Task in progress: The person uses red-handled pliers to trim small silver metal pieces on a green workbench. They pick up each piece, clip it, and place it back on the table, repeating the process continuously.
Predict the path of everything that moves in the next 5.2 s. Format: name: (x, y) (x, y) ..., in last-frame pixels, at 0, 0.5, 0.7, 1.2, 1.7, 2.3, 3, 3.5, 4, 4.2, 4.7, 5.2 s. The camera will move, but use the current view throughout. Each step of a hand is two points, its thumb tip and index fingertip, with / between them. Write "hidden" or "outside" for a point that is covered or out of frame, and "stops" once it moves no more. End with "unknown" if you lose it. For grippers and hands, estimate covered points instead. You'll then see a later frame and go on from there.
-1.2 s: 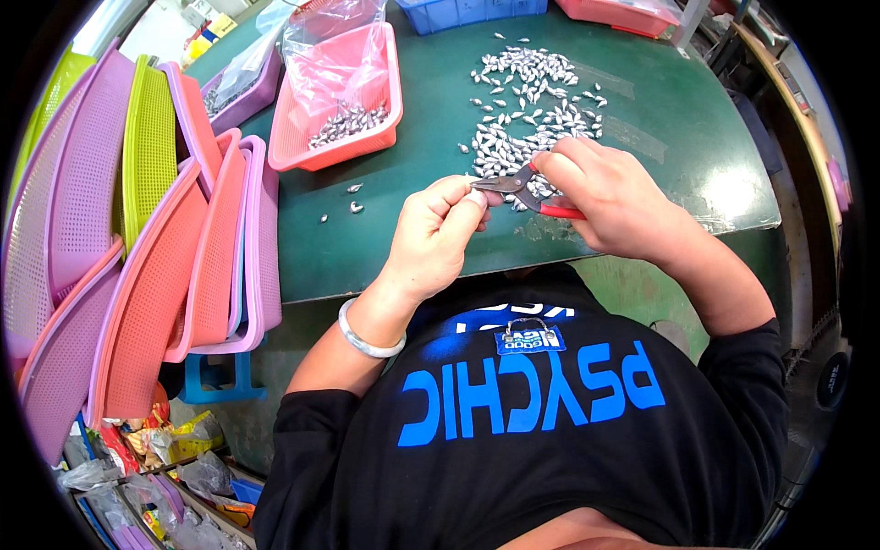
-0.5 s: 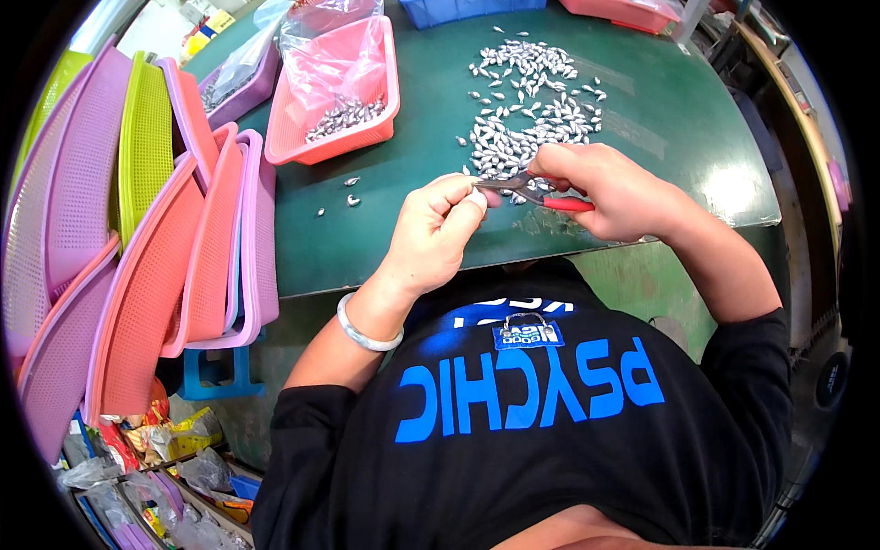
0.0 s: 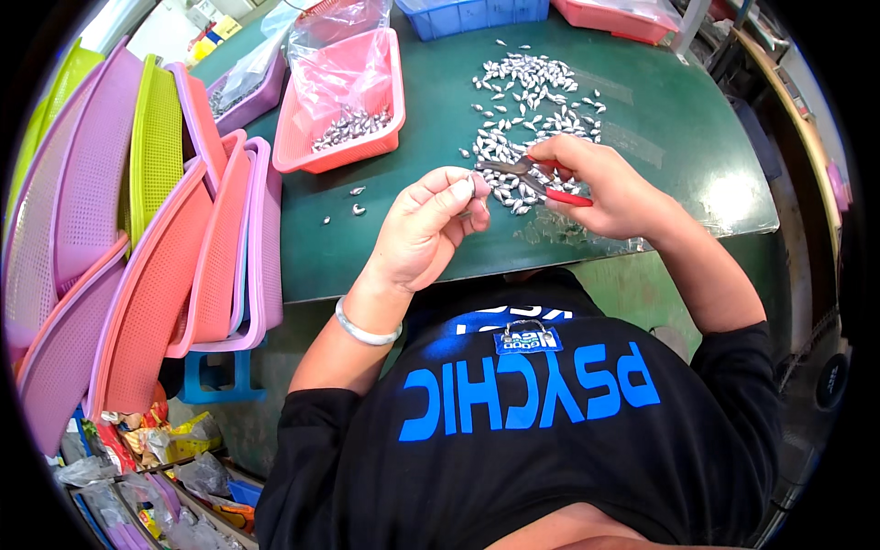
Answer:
red-handled pliers: (535, 177) (538, 201) (538, 203) (532, 198) (533, 182) (534, 194) (524, 192) (551, 170) (588, 156) (632, 134) (614, 162) (556, 207)
small silver metal piece: (473, 176) (474, 183) (476, 184) (473, 177) (471, 173) (473, 178) (466, 173) (483, 163) (491, 164) (484, 171) (496, 165) (491, 183)
left hand: (461, 185)/(481, 188) (474, 194)/(479, 193) (472, 192)/(477, 196) (471, 184)/(476, 190) (464, 180)/(475, 189) (471, 186)/(478, 195) (466, 180)/(474, 190) (479, 170)/(491, 170) (491, 174)/(495, 171) (482, 175)/(488, 175) (489, 170)/(503, 166) (493, 196)/(498, 192)
right hand: (555, 201)/(534, 160) (550, 239)/(533, 195) (552, 231)/(537, 198) (549, 219)/(531, 189) (542, 219)/(529, 176) (552, 225)/(529, 185) (543, 211)/(527, 176) (559, 210)/(556, 162) (594, 196)/(587, 140) (632, 168)/(636, 118) (613, 200)/(609, 146) (568, 246)/(553, 187)

